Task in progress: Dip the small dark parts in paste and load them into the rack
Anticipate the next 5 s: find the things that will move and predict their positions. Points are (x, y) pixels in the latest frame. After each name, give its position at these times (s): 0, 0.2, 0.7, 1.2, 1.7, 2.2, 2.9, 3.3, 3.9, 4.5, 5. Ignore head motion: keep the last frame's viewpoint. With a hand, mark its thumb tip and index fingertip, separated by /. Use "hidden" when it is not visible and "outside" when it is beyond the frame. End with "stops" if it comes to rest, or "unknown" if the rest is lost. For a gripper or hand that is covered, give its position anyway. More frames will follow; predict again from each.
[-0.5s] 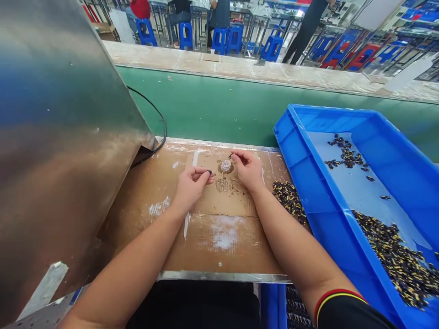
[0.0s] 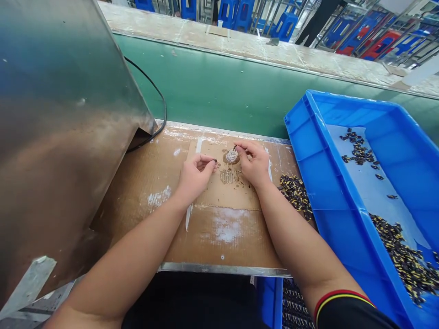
small black-and-gold part: (235, 147) (234, 148) (234, 149) (235, 148) (253, 150) (233, 170) (233, 175) (233, 176) (242, 171) (315, 257) outside
small flat dark piece: (215, 161) (214, 161) (215, 162) (216, 162) (216, 163) (224, 166) (226, 169) (230, 171) (237, 172) (310, 260) outside
left hand: (216, 162)/(214, 161) (216, 162)/(215, 162) (216, 163)/(215, 162) (218, 163)/(215, 162) (219, 163)/(215, 163) (225, 168)/(220, 167) (227, 172)/(222, 171) (233, 176)/(226, 172) (237, 182)/(238, 174) (234, 181)/(234, 172) unknown
right hand: (238, 148)/(233, 145) (238, 148)/(232, 145) (238, 149)/(231, 145) (240, 148)/(232, 145) (256, 149)/(254, 147) (236, 177)/(235, 169) (236, 182)/(235, 174) (238, 181)/(232, 176) (244, 178)/(241, 170) (320, 270)/(310, 250) outside

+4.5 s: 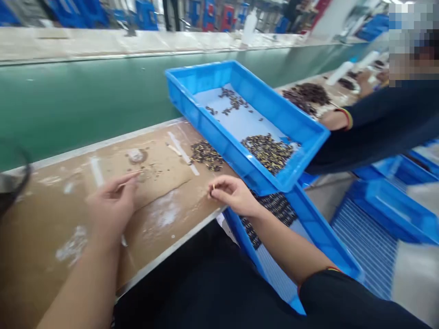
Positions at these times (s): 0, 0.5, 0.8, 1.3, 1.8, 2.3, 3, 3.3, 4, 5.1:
small black-and-gold part: (211, 189) (254, 232) (212, 242) (190, 259) (191, 267) (196, 267) (195, 263) (193, 267) (192, 268) (232, 227)
small flat dark piece: (210, 193) (254, 236) (214, 252) (193, 268) (192, 276) (196, 278) (192, 269) (190, 272) (189, 273) (230, 231)
right hand: (212, 194)/(211, 187) (257, 231)/(255, 231) (210, 256)/(211, 241) (200, 272)/(198, 267) (197, 280)/(197, 285) (198, 281)/(197, 292) (197, 260)/(191, 258) (197, 265)/(190, 266) (195, 267)/(190, 264) (238, 230)/(234, 225)

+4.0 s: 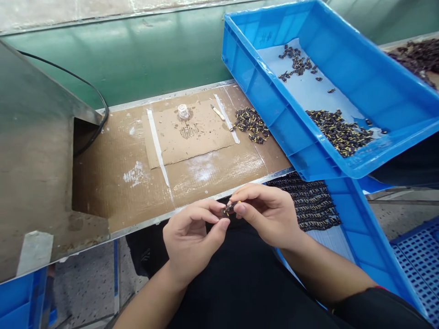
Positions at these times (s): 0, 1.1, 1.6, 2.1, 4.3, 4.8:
small black-and-gold part: (230, 208) (273, 191) (283, 238) (282, 239) hidden hidden
small flat dark piece: (226, 211) (270, 194) (282, 239) (280, 240) hidden hidden
small black-and-gold part: hidden hidden hidden hidden (230, 108) (192, 90)
left hand: (226, 221)/(221, 226) (246, 212)/(254, 205) unknown
right hand: (234, 208)/(230, 203) (280, 194)/(274, 190) (292, 243)/(285, 240) (285, 241)/(278, 241) (231, 112)/(231, 112) (190, 88)/(194, 86)

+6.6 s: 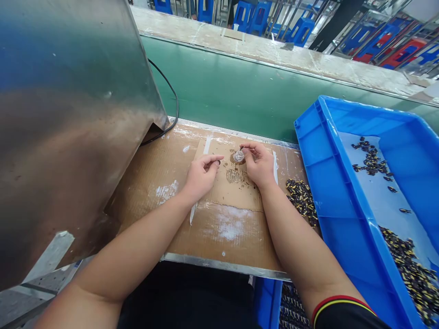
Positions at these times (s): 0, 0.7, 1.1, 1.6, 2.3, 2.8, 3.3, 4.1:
small black-and-gold part: (241, 149) (254, 155) (248, 176) (255, 176) (249, 176) (243, 179) stops
small flat dark piece: (218, 162) (222, 163) (234, 174) (242, 182) (231, 170) (234, 172) (235, 175) (238, 177)
left hand: (218, 162)/(223, 158) (226, 164)/(222, 164) (235, 177)/(234, 173) (241, 188)/(243, 183) (234, 172)/(228, 169) (236, 174)/(230, 173) (238, 177)/(231, 179) (241, 183)/(239, 177)
right hand: (245, 150)/(241, 146) (257, 154)/(259, 148) (252, 176)/(248, 172) (259, 174)/(252, 172) (252, 176)/(247, 173) (242, 189)/(245, 180) (239, 190)/(238, 185) (242, 189)/(239, 184)

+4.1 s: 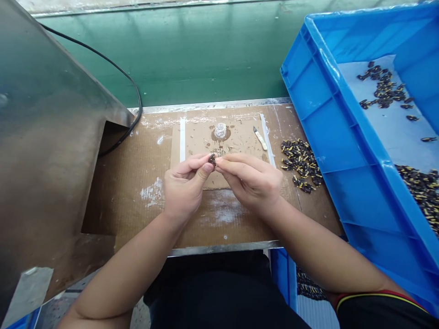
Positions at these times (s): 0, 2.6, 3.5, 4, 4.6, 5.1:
small black-and-gold part: (214, 161) (308, 305) hidden hidden hidden hidden
small flat dark piece: (211, 159) (304, 306) hidden hidden hidden hidden
small flat dark piece: hidden hidden hidden hidden (165, 240) (194, 148)
left hand: (215, 165)/(213, 159) (220, 164)/(220, 155) outside unknown
right hand: (220, 172)/(213, 167) (312, 304)/(313, 310) unknown

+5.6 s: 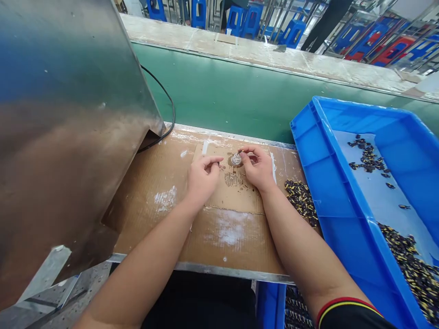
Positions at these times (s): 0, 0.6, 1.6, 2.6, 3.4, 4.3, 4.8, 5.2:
small black-and-gold part: (239, 152) (238, 152) (242, 176) (245, 178) (243, 180) (243, 179) (243, 176) (238, 177)
small flat dark piece: (217, 164) (216, 163) (233, 173) (235, 173) (236, 173) (240, 177) (240, 175) (236, 177)
left hand: (217, 164)/(223, 160) (217, 164)/(222, 160) (236, 173)/(233, 172) (240, 178)/(235, 169) (237, 175)/(233, 172) (244, 182)/(237, 176) (242, 181)/(242, 175) (237, 181)/(237, 175)
right hand: (242, 154)/(239, 150) (241, 154)/(238, 150) (243, 181)/(242, 172) (249, 184)/(247, 178) (246, 187)/(244, 180) (247, 185)/(241, 181) (246, 184)/(245, 178) (241, 188)/(237, 185)

